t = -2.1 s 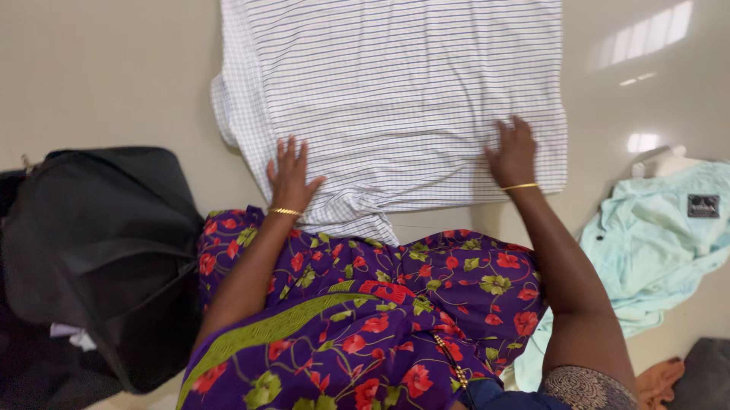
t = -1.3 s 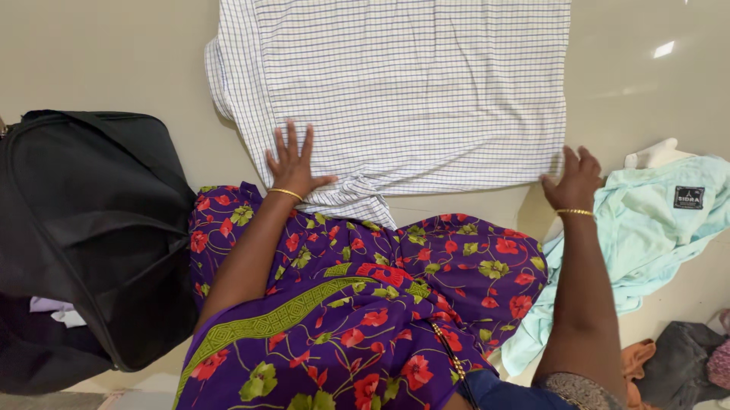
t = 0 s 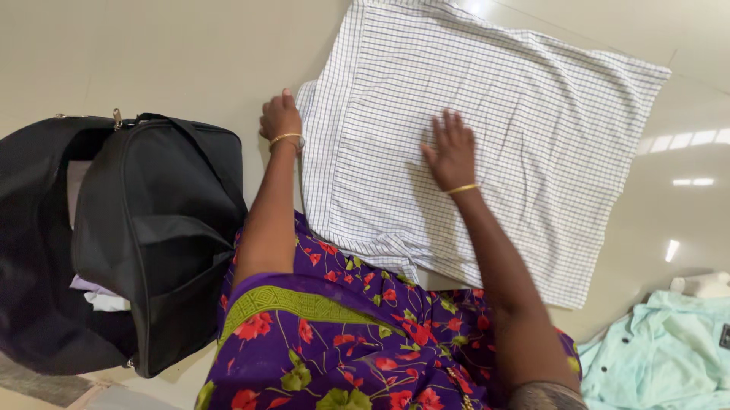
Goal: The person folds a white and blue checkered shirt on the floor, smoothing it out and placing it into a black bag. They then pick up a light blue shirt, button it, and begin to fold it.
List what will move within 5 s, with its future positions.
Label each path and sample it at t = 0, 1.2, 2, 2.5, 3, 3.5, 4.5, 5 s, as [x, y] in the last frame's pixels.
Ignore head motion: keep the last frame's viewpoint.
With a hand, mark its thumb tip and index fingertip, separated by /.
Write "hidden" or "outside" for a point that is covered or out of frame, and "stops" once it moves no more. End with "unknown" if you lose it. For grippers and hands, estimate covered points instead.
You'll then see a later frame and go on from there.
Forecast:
white and blue checkered shirt: [479, 148] [484, 143] [472, 133] [477, 143] [471, 134] [477, 139] [471, 152] [463, 170]
left hand: [287, 92]/[283, 95] [277, 79]/[268, 71] [378, 52]/outside [392, 68]/[381, 23] [369, 122]/[361, 85] [374, 122]/[366, 85] [371, 126]/[361, 91] [350, 175]/[333, 144]
right hand: [425, 147]/[439, 119] [603, 151]/[639, 142] [585, 68]/[625, 27] [458, 119]/[483, 87] [545, 159]/[582, 131] [504, 154]/[537, 129] [561, 214]/[595, 191] [552, 223]/[582, 201]

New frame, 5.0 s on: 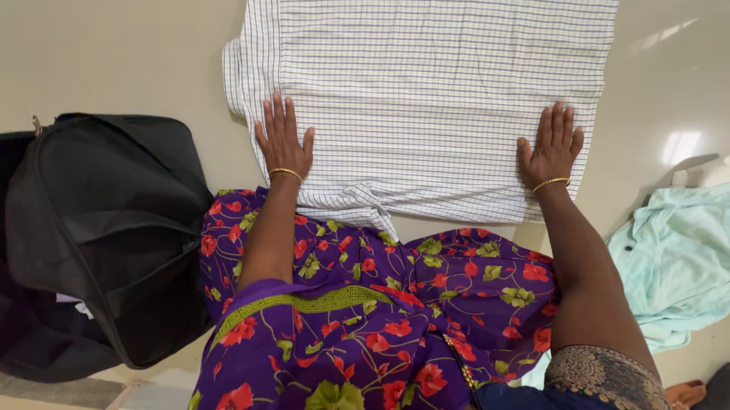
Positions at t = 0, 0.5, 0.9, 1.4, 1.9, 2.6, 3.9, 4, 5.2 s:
white and blue checkered shirt: [422, 100] [420, 115] [425, 120] [418, 127] [433, 132] [415, 118] [419, 134] [414, 132] [417, 75]
left hand: [311, 129]/[286, 100] [315, 130]/[291, 100] [319, 132]/[297, 101] [321, 134]/[298, 103] [378, 231]/[386, 218] [342, 175]/[344, 166] [372, 236]/[365, 230] [370, 230]/[358, 231] unknown
right hand: [522, 139]/[551, 109] [524, 134]/[556, 104] [395, 183]/[399, 137] [548, 220]/[578, 173] [552, 230]/[551, 218] [596, 195]/[598, 194] [553, 222]/[557, 224] [554, 217]/[565, 215] [585, 81]/[584, 84]

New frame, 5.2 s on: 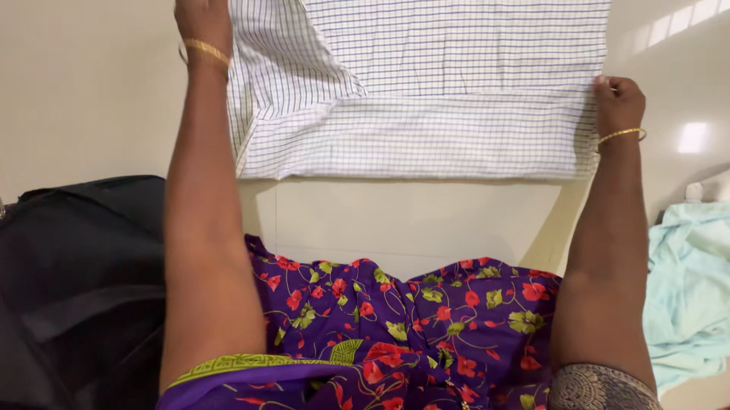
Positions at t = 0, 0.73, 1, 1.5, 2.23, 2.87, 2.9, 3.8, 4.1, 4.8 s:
white and blue checkered shirt: [416, 80] [412, 93] [413, 97] [413, 105] [418, 105] [426, 104] [427, 103] [415, 106] [404, 109] [411, 114]
right hand: [603, 80]/[601, 83] [573, 164]/[594, 132] [578, 172]/[594, 147] [586, 152]/[603, 136] [397, 200]/[394, 160] [521, 160]/[548, 123] [521, 159]/[549, 123] [552, 138]/[549, 122] [557, 159]/[554, 160] [573, 196]/[562, 188]

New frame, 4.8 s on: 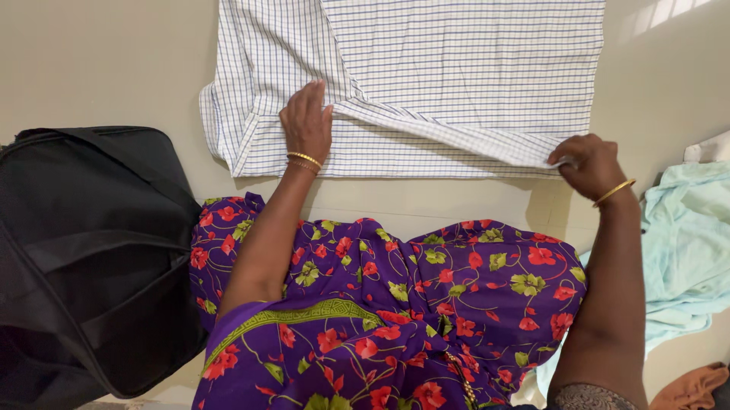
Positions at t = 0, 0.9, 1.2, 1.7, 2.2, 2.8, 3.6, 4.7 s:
left hand: [330, 109]/[325, 82] [318, 81]/[322, 75] [322, 89]/[322, 63] [371, 144]/[375, 111] [341, 127]/[330, 88] [356, 127]/[350, 94] [410, 108]/[410, 101] [293, 52]/[302, 29]
right hand: [565, 169]/[554, 161] [591, 194]/[593, 187] [602, 110]/[609, 101] [450, 139]/[460, 98] [541, 129]/[574, 94] [593, 153]/[610, 145] [591, 151]/[603, 144] [577, 142]/[571, 143]

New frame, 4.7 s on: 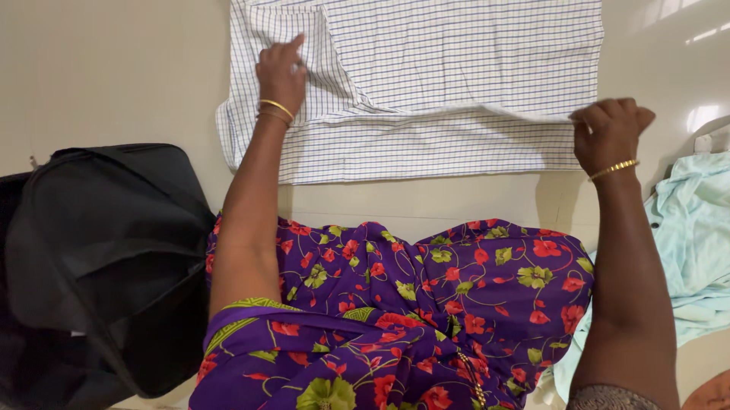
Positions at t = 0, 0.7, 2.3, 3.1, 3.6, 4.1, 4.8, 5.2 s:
white and blue checkered shirt: [411, 82] [421, 98] [381, 16] [383, 71] [394, 104] [395, 112] [382, 115] [396, 112]
left hand: [298, 61]/[305, 39] [308, 214]/[306, 204] outside [294, 183]/[254, 134] [269, 195]/[265, 196] [289, 180]/[285, 173] [293, 166]/[289, 142] [273, 206]/[263, 190]
right hand: [585, 128]/[579, 130] [582, 210]/[575, 207] outside [533, 173]/[539, 152] [540, 184]/[536, 182] [527, 196]/[526, 180] [524, 189]/[523, 187] [525, 200]/[528, 195]

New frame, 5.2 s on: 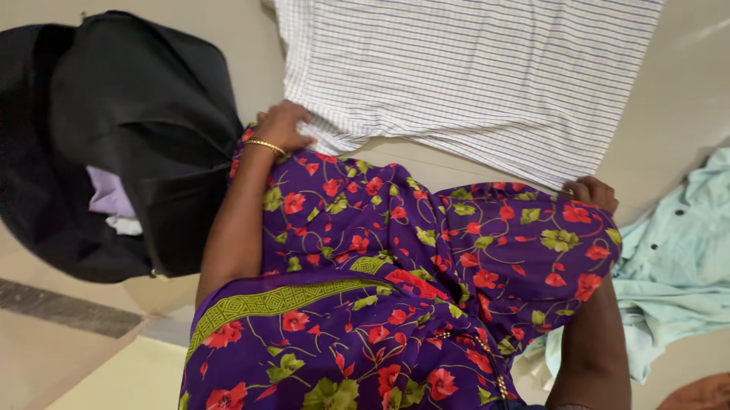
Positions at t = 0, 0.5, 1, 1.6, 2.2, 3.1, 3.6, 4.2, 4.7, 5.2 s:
white and blue checkered shirt: [462, 71] [458, 67] [464, 10] outside [469, 2] [485, 20] [496, 17] [496, 14] [500, 12] [483, 20]
left hand: [312, 139]/[305, 121] [299, 130]/[303, 120] outside [306, 45]/outside [295, 46]/[285, 51] [351, 29]/[330, 20] [340, 9]/[320, 6] outside [407, 58]/[422, 46] [351, 84]/[346, 41]
right hand: [563, 195]/[567, 190] [576, 186]/[579, 179] [653, 58]/[668, 47] [648, 53]/[656, 47] [618, 109]/[629, 98] [635, 69]/[642, 81] [664, 70]/[665, 76] [664, 74]/[669, 77] [503, 77]/[522, 37] [633, 112]/[683, 98]

